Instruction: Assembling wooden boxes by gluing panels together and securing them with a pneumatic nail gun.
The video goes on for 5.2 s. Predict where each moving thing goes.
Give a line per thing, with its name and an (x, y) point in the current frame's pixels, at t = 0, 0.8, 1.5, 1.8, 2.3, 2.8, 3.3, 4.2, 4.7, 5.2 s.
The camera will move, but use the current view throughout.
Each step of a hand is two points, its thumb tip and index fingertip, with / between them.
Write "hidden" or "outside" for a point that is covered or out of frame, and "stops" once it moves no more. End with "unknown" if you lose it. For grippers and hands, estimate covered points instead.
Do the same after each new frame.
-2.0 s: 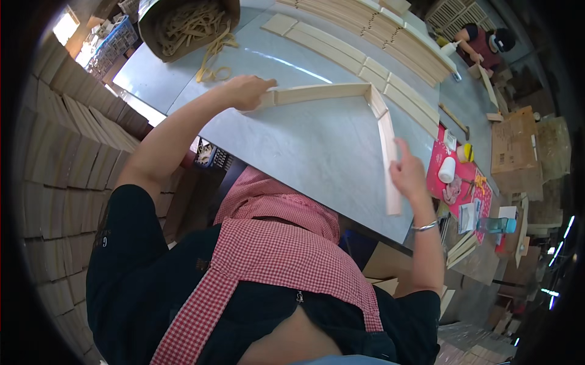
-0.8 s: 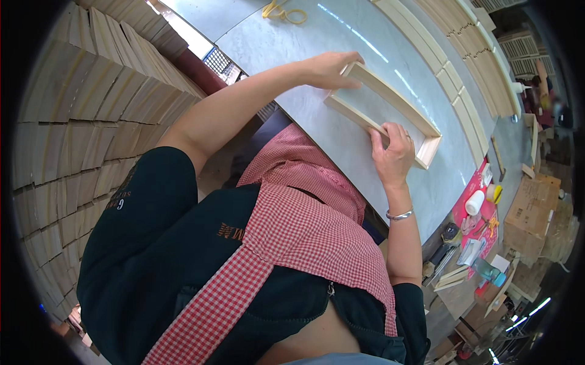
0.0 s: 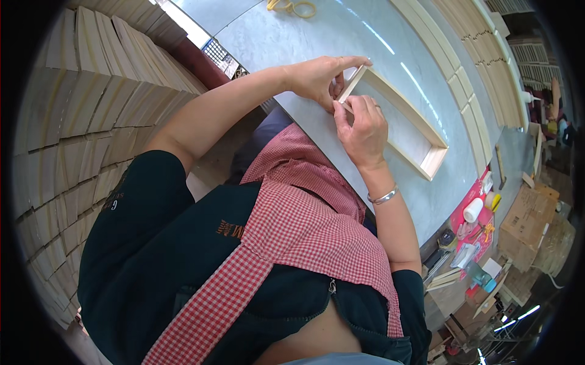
rectangular wooden box frame: (395, 122) (378, 115) (388, 121) (393, 121) (392, 120) (389, 120) (390, 122) (411, 130) (404, 131) (402, 137)
yellow rubber band: (302, 9) (312, 11) (358, 63) (364, 85) (391, 156) (370, 139) hidden hidden hidden hidden
left hand: (334, 111)/(370, 65) (343, 120)/(366, 79) (335, 114)/(362, 69) (336, 108)/(360, 66) (327, 106)/(352, 62) (317, 118)/(352, 66) (325, 105)/(342, 68) (372, 70)/(367, 76) (354, 86)/(361, 78) (353, 75)/(359, 70)
right hand: (338, 109)/(347, 103) (331, 13)/(334, 14) (366, 79)/(372, 85) (326, 120)/(336, 126) (432, 187)/(451, 169) (426, 174)/(432, 153) (422, 172)/(433, 153) (452, 168)/(433, 176) (429, 181)/(429, 174) (468, 206)/(472, 217)

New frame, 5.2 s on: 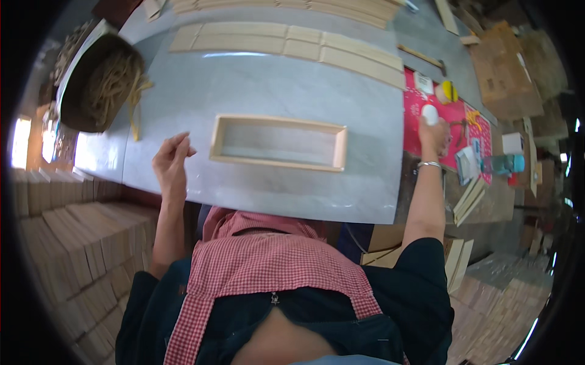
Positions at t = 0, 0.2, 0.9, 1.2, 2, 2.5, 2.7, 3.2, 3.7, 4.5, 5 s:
white glue bottle with red nozzle: (430, 116) (434, 104) (263, 161) (257, 158) (277, 130) (346, 146) (367, 152) (379, 171) (322, 188) (304, 188) (367, 202)
left hand: (188, 143)/(189, 134) (190, 149)/(194, 138) (222, 167)/(217, 155) (222, 166)/(219, 154) (221, 168)/(218, 154) (219, 168)/(215, 154) (218, 168)/(213, 154) (218, 167)/(213, 154) (212, 165)/(210, 155) (204, 164)/(205, 156) (199, 164)/(203, 155)
right hand: (422, 116)/(438, 120) (431, 108)/(439, 111) (262, 172)/(281, 141) (255, 169)/(272, 138) (274, 139)/(293, 114) (342, 152)/(366, 136) (362, 157)/(387, 144) (374, 175)/(399, 164) (324, 196)/(350, 178) (303, 194)/(327, 175) (366, 205)/(390, 195)

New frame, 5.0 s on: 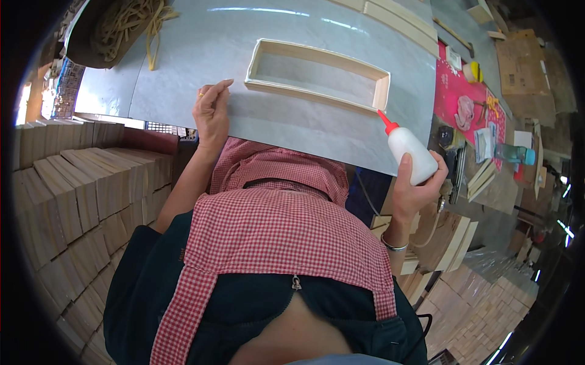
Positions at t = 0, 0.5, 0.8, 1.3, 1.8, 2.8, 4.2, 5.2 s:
white glue bottle with red nozzle: (410, 153) (451, 115) (457, 83) (457, 91) stops
wide wooden panel: hidden hidden hidden hidden (398, 263) (315, 81) stops
left hand: (226, 92)/(233, 83) (212, 94)/(216, 83) (202, 88)/(202, 81) (185, 49)/(187, 44) (167, 58)/(172, 49) (237, 88)/(233, 81) (244, 88)/(241, 81) (156, 81)/(155, 72)
right hand: (406, 157)/(429, 151) (448, 118)/(460, 127) (449, 79)/(458, 89) (434, 254)/(430, 259) (382, 259)/(377, 269) (368, 112)/(369, 72) (388, 122)/(387, 120) (478, 206)/(475, 207)

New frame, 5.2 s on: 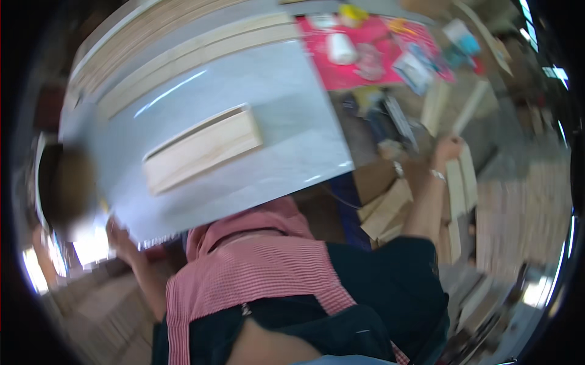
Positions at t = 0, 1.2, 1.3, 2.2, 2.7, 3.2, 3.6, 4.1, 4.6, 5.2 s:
narrow wooden strip: (469, 109) (203, 121) (202, 122) (203, 122) (200, 128) stops
left hand: (116, 218)/(113, 211) (154, 148)/(156, 142) (155, 148)/(156, 142) (154, 149)/(156, 144) (149, 158)/(152, 157) (154, 172)/(154, 165) (153, 174)/(154, 166) (152, 175)/(153, 166) (151, 178)/(153, 166) (161, 196)/(155, 188)
right hand: (453, 133)/(451, 136) (260, 99)/(257, 94) (260, 99)/(257, 94) (263, 95)/(264, 95) (267, 102)/(267, 102) (265, 120)/(268, 115) (264, 123)/(265, 117) (263, 124)/(262, 119) (268, 128)/(267, 121) (271, 146)/(275, 149)

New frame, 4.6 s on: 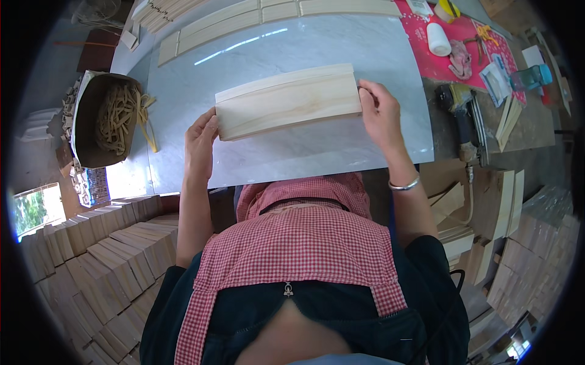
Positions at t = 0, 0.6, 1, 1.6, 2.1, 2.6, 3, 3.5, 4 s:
narrow wooden strip: (284, 78) (284, 78) (285, 77) (286, 77) (304, 73) (273, 77) stops
yellow and black pneumatic nail gun: (454, 105) (454, 105) (454, 105) (454, 105) (455, 104) (469, 95) (452, 100) (435, 100) (435, 100)
left hand: (215, 122)/(219, 111) (222, 144)/(217, 134) (221, 143)/(215, 131) (220, 143)/(215, 130) (303, 123)/(289, 95) (324, 108)/(317, 83) (325, 108)/(320, 80) (321, 112)/(313, 89) (321, 113)/(313, 90)
right hand: (361, 95)/(361, 88) (361, 114)/(365, 118) (362, 116)/(364, 116) (363, 120)/(364, 117) (456, 127)/(469, 117) (455, 116)/(468, 111) (455, 111)/(467, 105) (372, 116)/(372, 113) (371, 115)/(371, 112)

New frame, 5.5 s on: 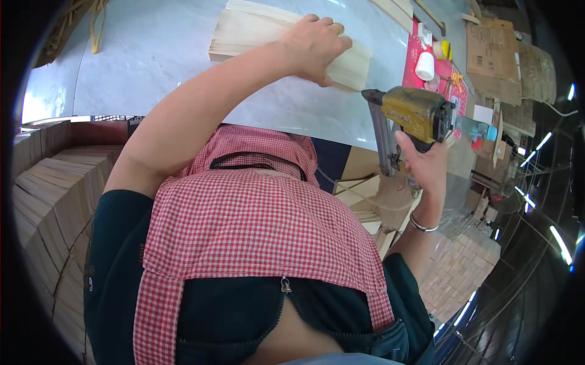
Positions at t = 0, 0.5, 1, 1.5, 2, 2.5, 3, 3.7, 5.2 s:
rectangular wooden box frame: (287, 50) (286, 51) (301, 51) (315, 54) (316, 55) (310, 51) (310, 50) (242, 21) (273, 34)
yellow rubber band: hidden hidden hidden hidden hidden hidden hidden (218, 37) (246, 49)
wide wooden panel: (287, 46) (286, 47) (301, 48) (315, 51) (315, 52) (309, 50) (310, 49) (254, 16) (283, 30)
narrow wooden strip: (294, 16) (293, 18) (303, 25) (315, 29) (316, 29) (311, 28) (311, 28) (228, 21) (261, 38)
yellow and black pneumatic nail gun: (413, 115) (408, 110) (402, 101) (397, 95) (396, 95) (345, 93) (339, 89) (364, 106) (347, 107)
left hand: (322, 73)/(331, 48) (320, 72)/(336, 44) (256, 63)/(266, 30) (262, 69)/(275, 38) (258, 69)/(278, 34) (259, 80)/(273, 25) (260, 79)/(277, 22) (249, 108)/(235, 73) outside
right hand: (402, 132)/(407, 128) (396, 132)/(401, 127) (390, 124)/(396, 118) (385, 118)/(391, 112) (378, 117)/(387, 114) (328, 124)/(341, 108) (324, 121)/(339, 105) (351, 139)/(364, 124) (330, 134)/(346, 124)

